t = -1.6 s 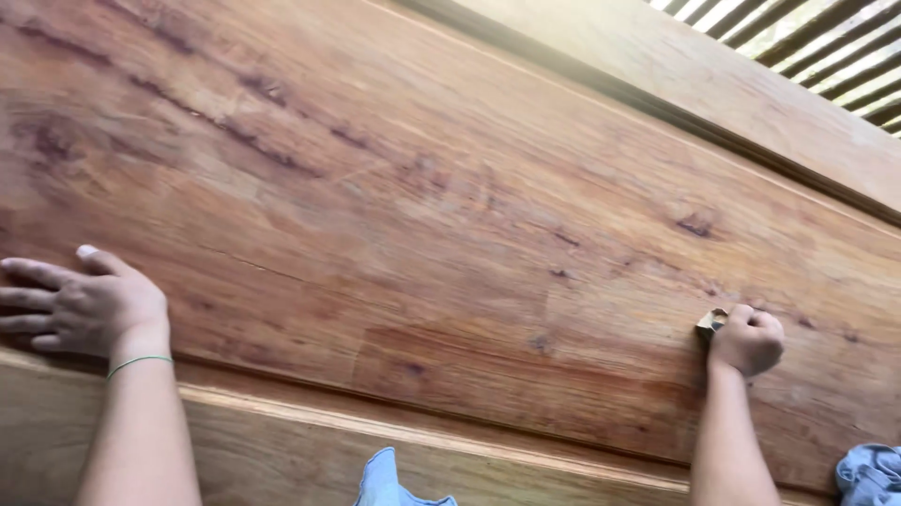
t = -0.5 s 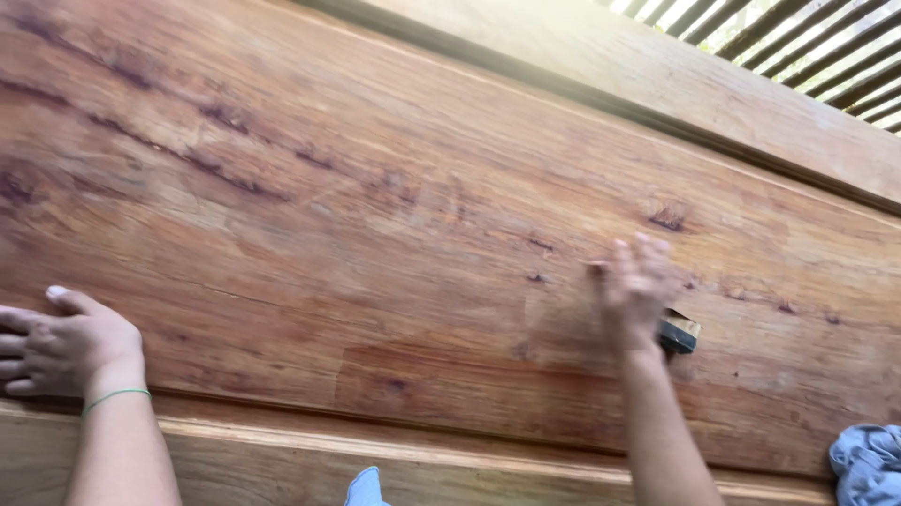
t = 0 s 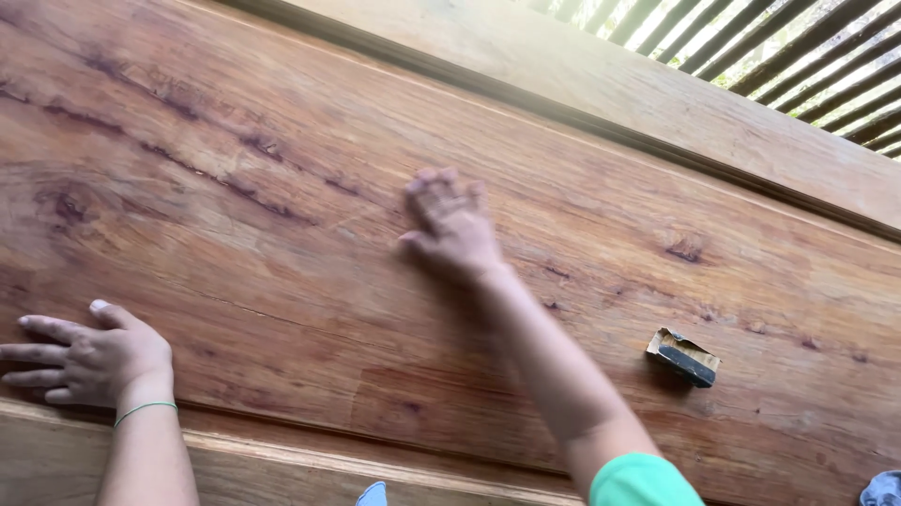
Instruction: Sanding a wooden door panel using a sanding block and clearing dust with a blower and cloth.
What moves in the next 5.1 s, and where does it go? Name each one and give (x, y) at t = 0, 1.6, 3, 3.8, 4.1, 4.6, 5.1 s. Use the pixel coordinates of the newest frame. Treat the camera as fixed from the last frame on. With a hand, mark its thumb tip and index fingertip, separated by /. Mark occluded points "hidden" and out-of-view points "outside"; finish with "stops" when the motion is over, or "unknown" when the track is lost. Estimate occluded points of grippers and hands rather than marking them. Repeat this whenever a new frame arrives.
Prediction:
sanding block wrapped in sandpaper: (683, 358) hidden (128, 325) (190, 304) (135, 261) (28, 180) outside
left hand: (91, 307)/(17, 325) (96, 312)/(19, 329) (129, 355)/(64, 342) (134, 360)/(74, 343) (124, 350)/(66, 339) (135, 356)/(82, 343) (139, 345)/(98, 335)

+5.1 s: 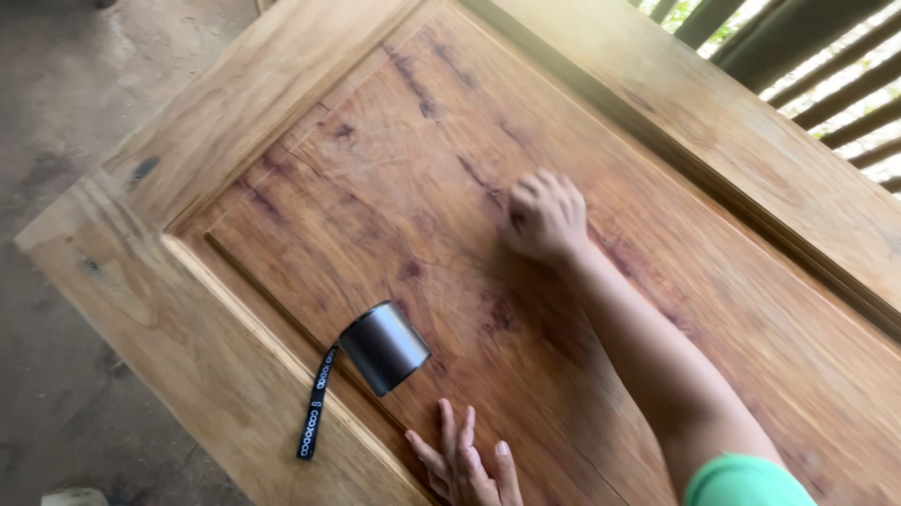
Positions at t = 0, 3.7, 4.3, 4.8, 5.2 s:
sanding block wrapped in sandpaper: (532, 221) (580, 122) (531, 150) (488, 174) (451, 194)
left hand: (503, 447)/(473, 414) (502, 440)/(471, 415) (501, 433)/(477, 406) (484, 457)/(465, 414) (479, 442)/(475, 404)
right hand: (510, 208)/(517, 208) (548, 113)/(562, 130) (477, 225)/(486, 215) (532, 398)/(541, 390) (427, 192)/(432, 194)

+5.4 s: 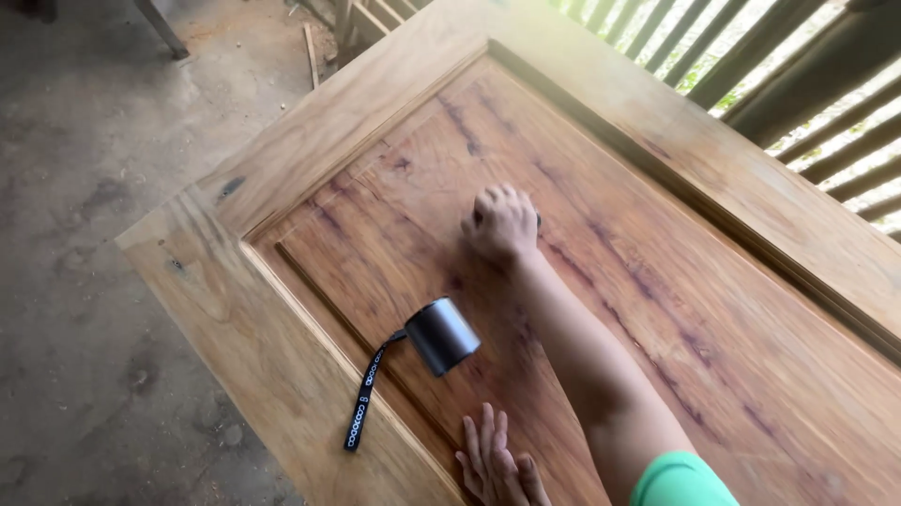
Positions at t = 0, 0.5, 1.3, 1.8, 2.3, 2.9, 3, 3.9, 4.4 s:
sanding block wrapped in sandpaper: (500, 219) (575, 430) outside (506, 448) outside (551, 428) outside outside outside
left hand: (523, 456)/(509, 421) (516, 460)/(493, 416) outside outside outside outside outside outside (370, 502)/outside
right hand: (470, 212)/(480, 208) (549, 410)/(560, 414) outside (463, 442)/(480, 447) outside (516, 430)/(533, 428) outside outside outside

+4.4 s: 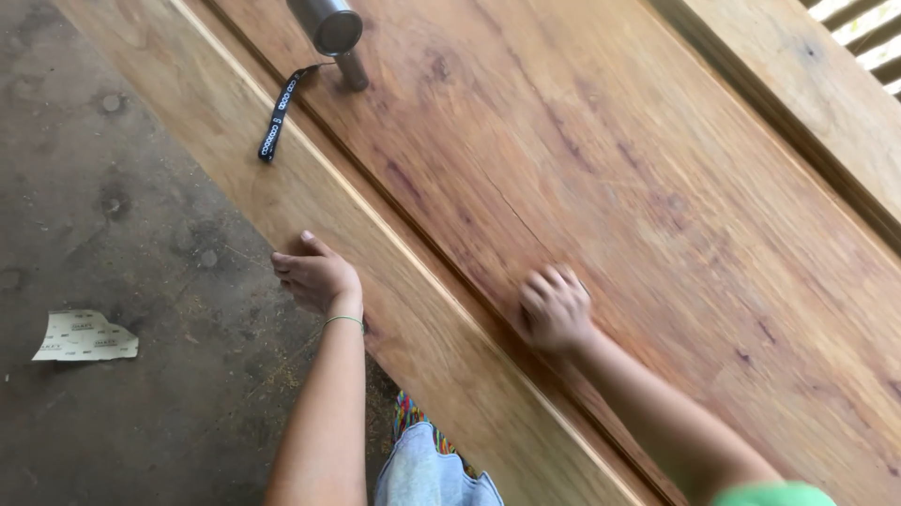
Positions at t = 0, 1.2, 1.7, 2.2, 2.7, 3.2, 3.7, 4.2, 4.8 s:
sanding block wrapped in sandpaper: (549, 304) (528, 66) (676, 299) (557, 66) (672, 207) (620, 93) (602, 61) (701, 199) (636, 31)
left hand: (310, 237)/(281, 255) (310, 244)/(282, 259) (301, 247)/(275, 261) (305, 247)/(279, 264) (300, 246)/(275, 261) (292, 255)/(273, 269) (286, 253)/(268, 266) (294, 245)/(271, 258) (283, 254)/(268, 267)
right hand: (507, 296)/(528, 302) (493, 61)/(509, 64) (646, 291)/(655, 291) (529, 55)/(545, 65) (639, 202)/(648, 193) (582, 78)/(603, 85) (573, 44)/(589, 52) (671, 192)/(682, 190) (610, 20)/(624, 34)

